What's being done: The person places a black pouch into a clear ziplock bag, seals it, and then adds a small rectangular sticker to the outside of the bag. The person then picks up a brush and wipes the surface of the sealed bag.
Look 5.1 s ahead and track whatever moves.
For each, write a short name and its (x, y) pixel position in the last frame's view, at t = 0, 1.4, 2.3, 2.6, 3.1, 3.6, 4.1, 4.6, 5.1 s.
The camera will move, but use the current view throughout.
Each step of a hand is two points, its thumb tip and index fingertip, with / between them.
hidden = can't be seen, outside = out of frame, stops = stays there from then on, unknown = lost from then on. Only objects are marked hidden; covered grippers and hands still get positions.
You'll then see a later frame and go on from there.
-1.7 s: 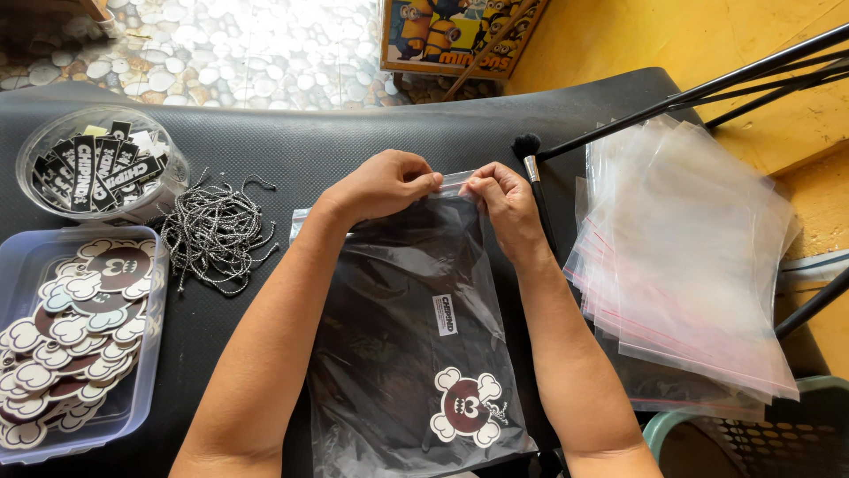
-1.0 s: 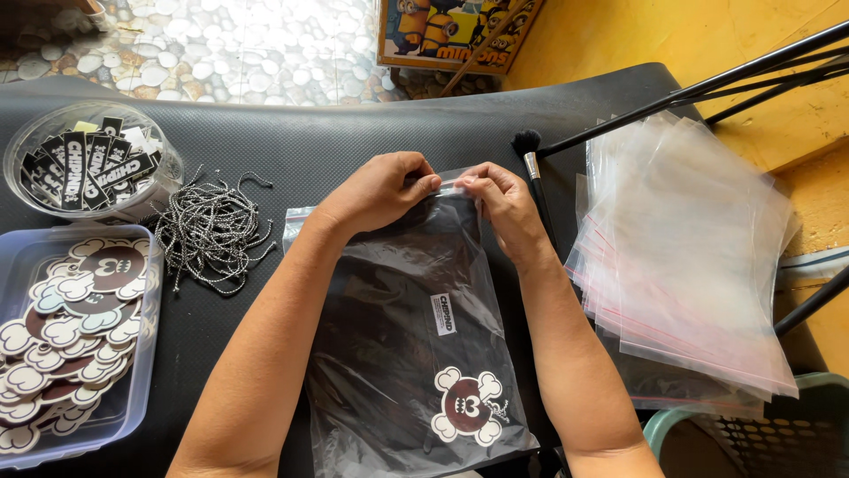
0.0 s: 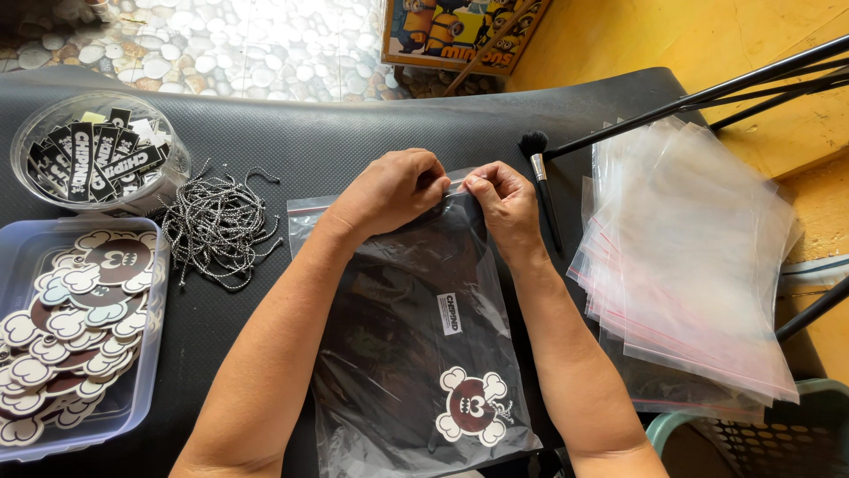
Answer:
left hand: (447, 184)/(438, 187) (432, 187)/(423, 192) (426, 178)/(417, 190) (423, 177)/(413, 191) (419, 188)/(417, 189) (415, 192)/(415, 191) (415, 195)/(413, 194) (408, 188)/(402, 190) (408, 184)/(404, 189)
right hand: (467, 173)/(465, 179) (472, 173)/(457, 182) (482, 170)/(467, 177) (481, 170)/(466, 177) (481, 172)/(465, 177) (479, 176)/(464, 173) (446, 190)/(450, 165) stops

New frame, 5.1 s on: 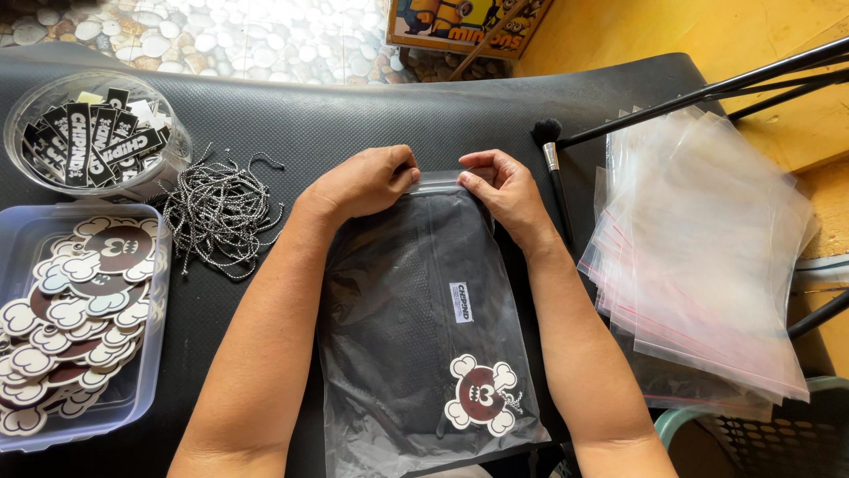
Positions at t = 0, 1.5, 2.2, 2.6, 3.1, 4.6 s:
left hand: (417, 172)/(412, 177) (459, 197)/(445, 197) (440, 175)/(432, 185) (423, 182)/(420, 190) (424, 197)/(413, 194) (429, 199)/(420, 194)
right hand: (457, 177)/(459, 157) (478, 199)/(475, 192) (477, 200)/(476, 195) (473, 198)/(472, 194) (468, 198)/(468, 194) (463, 198)/(462, 192)

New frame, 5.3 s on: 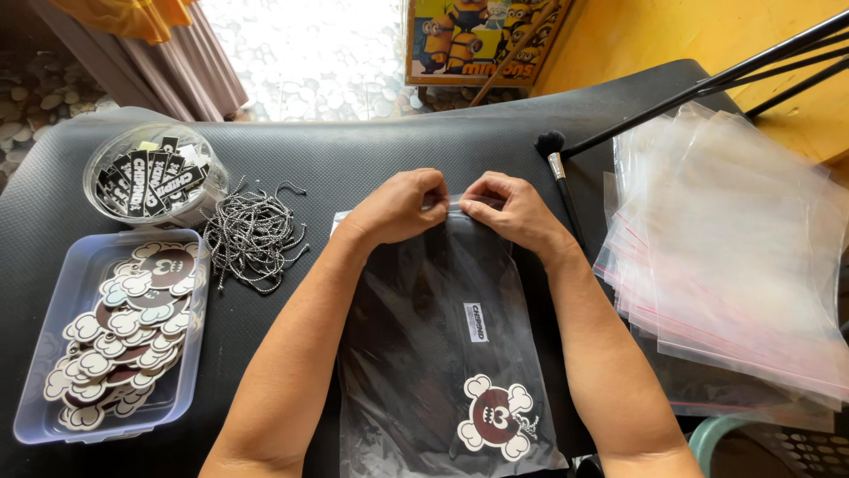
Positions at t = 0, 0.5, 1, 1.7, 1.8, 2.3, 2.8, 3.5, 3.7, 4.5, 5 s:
left hand: (448, 206)/(439, 206) (440, 206)/(437, 205) (421, 206)/(416, 204) (419, 209)/(408, 206) (419, 208)/(408, 206) (420, 205)/(421, 197) (416, 207)/(413, 201) (448, 197)/(434, 210) (446, 201)/(440, 201) (442, 201)/(434, 202) (438, 202)/(436, 203)
right hand: (463, 206)/(460, 200) (467, 203)/(468, 200) (472, 201)/(473, 198) (481, 197)/(469, 189) (487, 196)/(471, 185) (481, 197)/(473, 183) (476, 197)/(477, 193) (477, 198)/(475, 181) (484, 193)/(482, 180) (479, 189)/(471, 182) (474, 196)/(473, 193)

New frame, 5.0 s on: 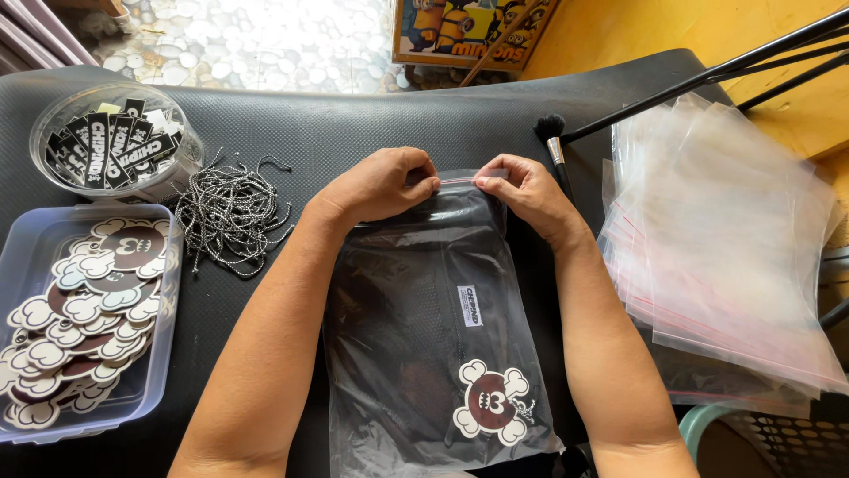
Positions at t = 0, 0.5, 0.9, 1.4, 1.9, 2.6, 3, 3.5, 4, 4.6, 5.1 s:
left hand: (437, 185)/(433, 186) (431, 182)/(430, 188) (435, 183)/(431, 185) (444, 185)/(433, 188) (442, 187)/(434, 191) (428, 189)/(414, 192) (428, 188)/(419, 191) (426, 190)/(415, 189) (433, 187)/(425, 186) (436, 187)/(426, 185) (406, 183)/(403, 183)
right hand: (474, 180)/(472, 177) (474, 179)/(473, 175) (475, 178)/(476, 175) (467, 186)/(464, 154) (468, 184)/(463, 151) (464, 188)/(466, 189) (463, 187)/(465, 190) (462, 189)/(464, 189) (465, 188)/(467, 186) (460, 189)/(460, 187) (474, 181)/(466, 167)

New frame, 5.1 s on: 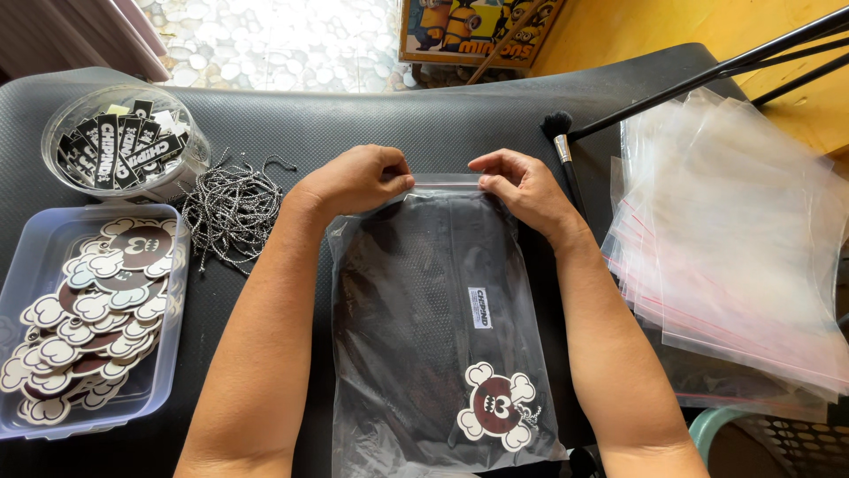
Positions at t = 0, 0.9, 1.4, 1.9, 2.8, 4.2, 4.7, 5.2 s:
clear ziplock bag containing a black pouch: (436, 323) (436, 324) (437, 320) (437, 318) (438, 318) (403, 278) (425, 191) (438, 238)
left hand: (410, 183)/(407, 183) (429, 193)/(436, 179) (460, 236)/(455, 206) (461, 237)/(455, 205) (461, 233)/(451, 199) (378, 115)/(371, 125) (308, 239)/(317, 245) (449, 355)/(464, 358)
right hand: (478, 180)/(470, 166) (484, 182)/(481, 166) (486, 211)/(479, 197) (495, 197)/(484, 184) (506, 187)/(501, 167) (510, 320)/(513, 318) (518, 81)/(514, 80) (423, 177)/(409, 147)

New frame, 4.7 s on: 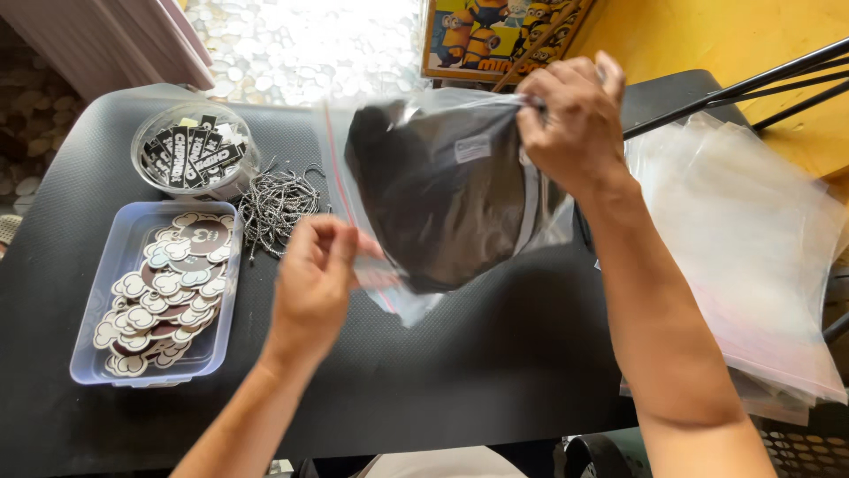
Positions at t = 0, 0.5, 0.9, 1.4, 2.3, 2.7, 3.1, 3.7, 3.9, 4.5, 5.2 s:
clear ziplock bag containing a black pouch: (444, 197) (453, 237) stops
left hand: (351, 231)/(356, 237) (458, 338)/(471, 341) (468, 383)/(461, 371) (409, 352)/(420, 349) (404, 360)/(419, 347) (404, 359)/(418, 346) (408, 359)/(418, 348) (407, 359)/(419, 350) (405, 360)/(418, 350) (410, 362)/(416, 352) (420, 369)/(434, 345)
right hand: (526, 108)/(522, 106) (443, 185)/(432, 159) (508, 334)/(505, 321) (505, 339)/(499, 337) (524, 355)/(507, 337) (496, 362)/(481, 343) (496, 360)/(481, 345) (494, 359)/(477, 342) (494, 360)/(478, 342) (493, 359)/(477, 341) (489, 365)/(468, 342)

